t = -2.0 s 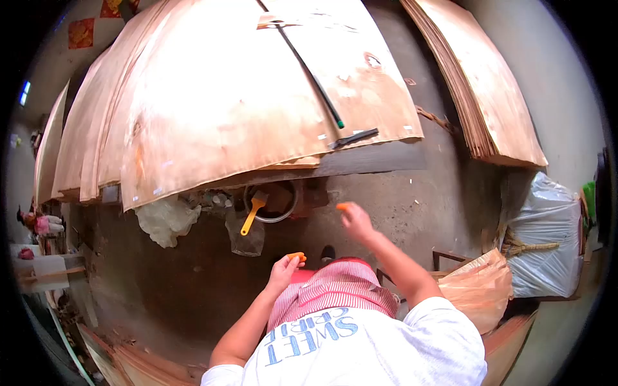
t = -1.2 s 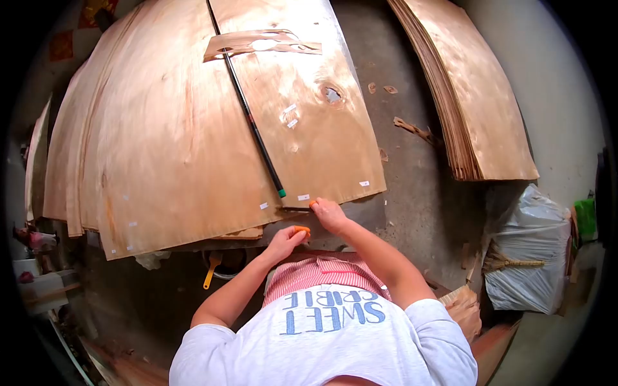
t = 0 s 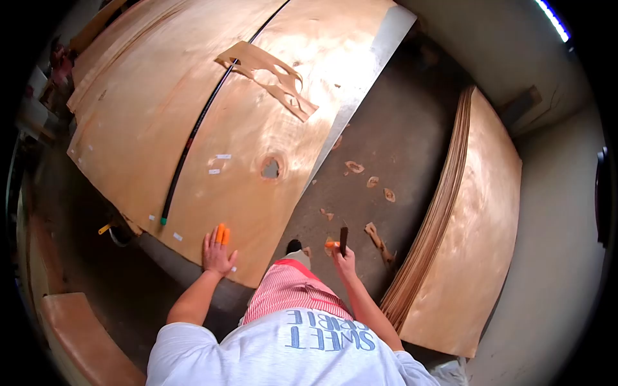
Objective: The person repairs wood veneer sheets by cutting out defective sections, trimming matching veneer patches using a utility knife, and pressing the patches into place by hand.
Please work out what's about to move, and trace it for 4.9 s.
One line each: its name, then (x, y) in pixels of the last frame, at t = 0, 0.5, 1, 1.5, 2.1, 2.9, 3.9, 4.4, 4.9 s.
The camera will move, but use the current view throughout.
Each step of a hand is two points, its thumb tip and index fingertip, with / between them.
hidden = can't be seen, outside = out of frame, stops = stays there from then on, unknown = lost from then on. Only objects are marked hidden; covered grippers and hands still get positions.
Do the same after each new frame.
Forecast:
black utility knife: (344, 241) (357, 151) (306, 64) (306, 80) (335, 111) (310, 130) (276, 128) (253, 118) (281, 143)
veneer strip with cut-out holes: (267, 77) (267, 77) (267, 77) (272, 61) (239, 200) (161, 148) (256, 178) (202, 187) (244, 194)
left hand: (236, 253)/(225, 230) (234, 236)/(223, 221) (314, 152)/(303, 148) (268, 79)/(262, 82) (206, 209)/(210, 201) (172, 184)/(162, 164) (246, 191)/(240, 181) (189, 215)/(185, 196) (268, 184)/(251, 179)
right hand: (334, 244)/(329, 246) (349, 166)/(344, 168) (301, 73)/(304, 70) (309, 89)/(299, 83) (330, 127)/(334, 138) (310, 141)/(309, 152) (280, 144)/(283, 151) (252, 137)/(261, 141) (287, 157)/(292, 160)

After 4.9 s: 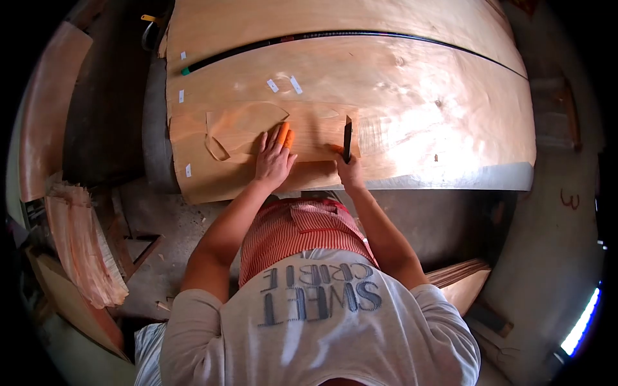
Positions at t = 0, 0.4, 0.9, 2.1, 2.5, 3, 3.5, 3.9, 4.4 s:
black utility knife: (348, 141) (333, 160) (295, 154) (295, 127) (326, 122) (347, 164) (349, 168) (378, 149) (366, 143)
veneer strip with cut-out holes: (270, 133) (273, 135) (266, 130) (263, 133) (265, 130) (280, 132) stops
left hand: (295, 156)/(289, 135) (282, 146)/(274, 126) (278, 146)/(277, 130) (289, 147)/(276, 128) (291, 146)/(286, 128) (302, 149)/(306, 133) unknown
right hand: (336, 154)/(337, 161) (338, 176)/(338, 160) (311, 171)/(309, 165) (316, 116)/(290, 130) (357, 121)/(327, 121) (354, 189)/(354, 180) (355, 186)/(355, 179) (368, 151)/(363, 147) (358, 139)/(345, 137)

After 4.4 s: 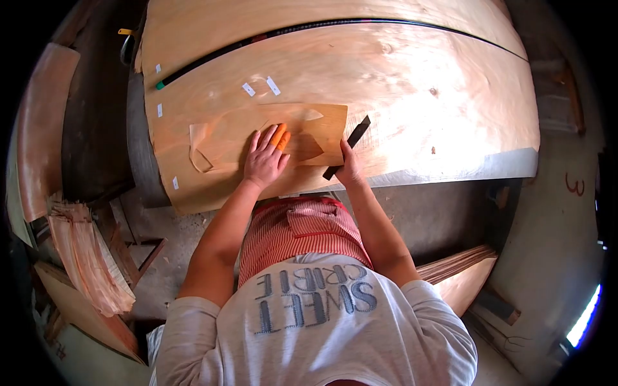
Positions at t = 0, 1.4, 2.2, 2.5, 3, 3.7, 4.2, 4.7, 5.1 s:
black utility knife: (351, 142) (334, 148) (404, 215) (445, 232) (590, 217) (565, 196) (578, 214) (590, 207) (590, 210)
veneer strip with cut-out holes: (263, 135) (220, 257) hidden hidden hidden hidden hidden hidden hidden
leaf-shaped veneer patch: hidden (291, 145) (297, 148) (303, 153) (305, 151) (307, 149) stops
white tape strip: hidden hidden hidden hidden hidden (587, 183) (586, 189) (586, 198) (586, 204)
left hand: (286, 155)/(286, 134) (222, 243)/(218, 244) (310, 177)/(308, 147) (307, 177)/(305, 148) unknown
right hand: (343, 138)/(329, 136) (330, 135)/(320, 135) (402, 203)/(394, 200) (448, 221)/(439, 221) (598, 211)/(595, 204) (567, 188)/(564, 179) (584, 206)/(582, 201) (596, 199)/(596, 192) (596, 205)/(598, 196)

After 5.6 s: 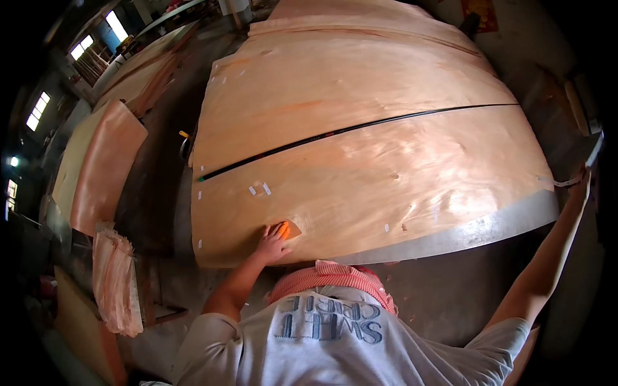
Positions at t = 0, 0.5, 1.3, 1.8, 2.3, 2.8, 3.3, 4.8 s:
black utility knife: (589, 159) (495, 202) (347, 250) (311, 226) (315, 245) (328, 238) (259, 213) (298, 214)
leaf-shaped veneer patch: (286, 231) (286, 231) (287, 232) (290, 228) (294, 232) (286, 233) (269, 235) (280, 228)
white tape strip: (570, 181) (488, 218) (334, 255) (300, 228) (304, 237) (335, 259) (255, 224) (290, 221)
right hand: (585, 167)/(581, 163) (487, 204)/(482, 203) (338, 258)/(338, 258) (303, 232)/(305, 236) (313, 250)/(315, 253) (321, 246)/(323, 250) (255, 223)/(262, 227) (290, 220)/(293, 220)

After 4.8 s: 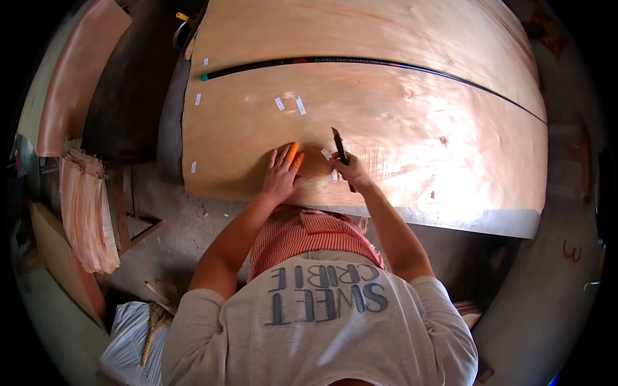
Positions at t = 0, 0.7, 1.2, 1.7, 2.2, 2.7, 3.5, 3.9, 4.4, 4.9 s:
black utility knife: (342, 154) (326, 155) (328, 176) (358, 185) (395, 222) (385, 261) (402, 259) (461, 239) (496, 205) (463, 238)
white tape strip: (329, 160) (315, 154) (316, 179) (353, 195) (382, 225) hidden hidden hidden hidden hidden
large wood veneer sheet: (377, 116) (377, 116) (377, 116) (377, 116) (378, 108) (395, 87) (469, 133) (490, 139) (510, 154) (493, 174)
left hand: (304, 177)/(302, 155) (303, 167)/(306, 154) (306, 192)/(312, 177) (300, 196)/(308, 183) (276, 149)/(269, 151) (321, 106)/(312, 80) (396, 168)/(387, 180) (403, 146)/(403, 152) (417, 148)/(416, 150) (357, 184)/(357, 184)
right hand: (331, 160)/(331, 159) (320, 167)/(323, 166) (320, 186)/(317, 189) (351, 197)/(353, 199) (386, 228)/(383, 229) (376, 267)/(376, 267) (397, 269)/(394, 264) (457, 240)/(455, 237) (500, 197)/(496, 199) (469, 231)/(464, 228)

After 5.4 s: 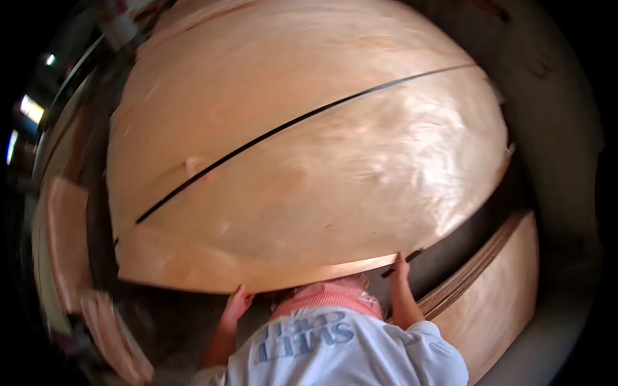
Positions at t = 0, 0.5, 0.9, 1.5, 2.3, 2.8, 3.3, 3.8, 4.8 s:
black utility knife: (402, 263) (373, 218) (301, 165) (362, 137) (312, 133) (317, 155) (333, 176) (296, 193) (264, 233)
white tape strip: hidden hidden (290, 171) hidden hidden hidden hidden hidden (254, 243)
large wood veneer sheet: (314, 154) (277, 137) (270, 116) (263, 112) (263, 109) (259, 127) (252, 133) stops
long black rod with green tip: (304, 117) (294, 159) (269, 136) (246, 132) (228, 140) (224, 121) (180, 109) stops
left hand: (242, 284)/(252, 287) (211, 198)/(231, 200) (204, 163)/(217, 163) (201, 159)/(214, 159) (193, 167)/(206, 167) (193, 140)/(200, 143) (203, 166)/(208, 173) (206, 212)/(211, 216) (221, 310)/(222, 308)
right hand: (401, 250)/(399, 253) (366, 216)/(363, 213) (307, 158)/(295, 148) (368, 135)/(359, 124) (318, 135)/(310, 119) (327, 158)/(316, 144) (327, 193)/(326, 195) (301, 207)/(303, 209) (257, 244)/(261, 248)

